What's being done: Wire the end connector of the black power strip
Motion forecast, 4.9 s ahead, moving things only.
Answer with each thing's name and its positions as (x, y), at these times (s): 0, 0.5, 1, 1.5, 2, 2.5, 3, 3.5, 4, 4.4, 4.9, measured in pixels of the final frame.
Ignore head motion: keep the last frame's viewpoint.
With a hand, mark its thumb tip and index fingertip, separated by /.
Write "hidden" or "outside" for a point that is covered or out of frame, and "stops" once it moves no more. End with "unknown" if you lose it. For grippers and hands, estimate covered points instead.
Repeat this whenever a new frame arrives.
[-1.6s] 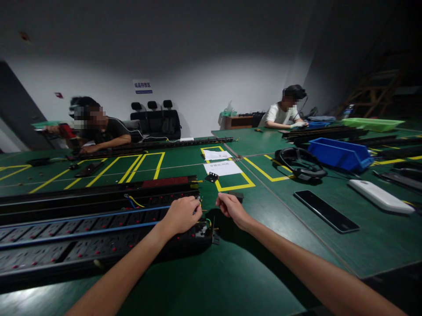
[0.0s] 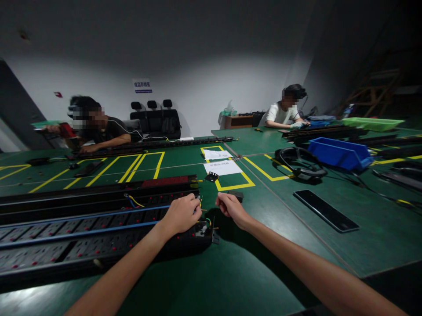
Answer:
left hand: (198, 207)/(197, 211) (196, 207)/(198, 204) (196, 208)/(202, 201) (193, 205)/(194, 202) (193, 203)/(195, 203) (192, 203)/(196, 204) (192, 208)/(198, 206) stops

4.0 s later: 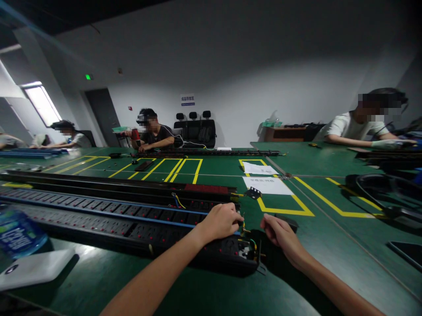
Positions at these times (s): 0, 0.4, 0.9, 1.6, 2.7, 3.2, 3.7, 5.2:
left hand: (237, 224)/(245, 221) (234, 221)/(241, 219) (236, 222)/(243, 221) (234, 219)/(239, 219) (231, 219)/(229, 217) stops

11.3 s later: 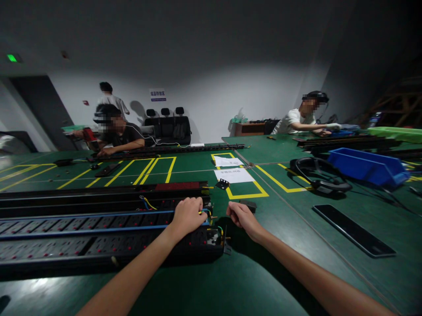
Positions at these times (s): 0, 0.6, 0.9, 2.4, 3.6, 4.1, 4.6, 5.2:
right hand: (228, 202)/(228, 215) (228, 203)/(228, 215) (228, 203)/(228, 216) (227, 204)/(227, 217) (223, 208)/(225, 220) (222, 210)/(224, 222) stops

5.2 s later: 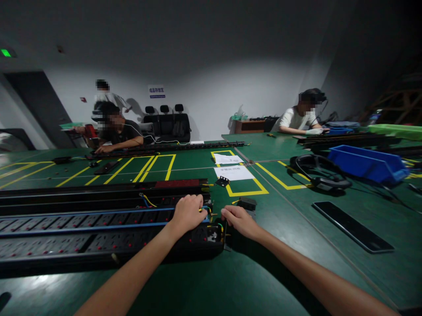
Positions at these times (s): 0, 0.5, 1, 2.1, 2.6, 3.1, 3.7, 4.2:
right hand: (222, 210)/(224, 221) (221, 211)/(224, 222) (221, 213)/(226, 224) (220, 217)/(225, 226) stops

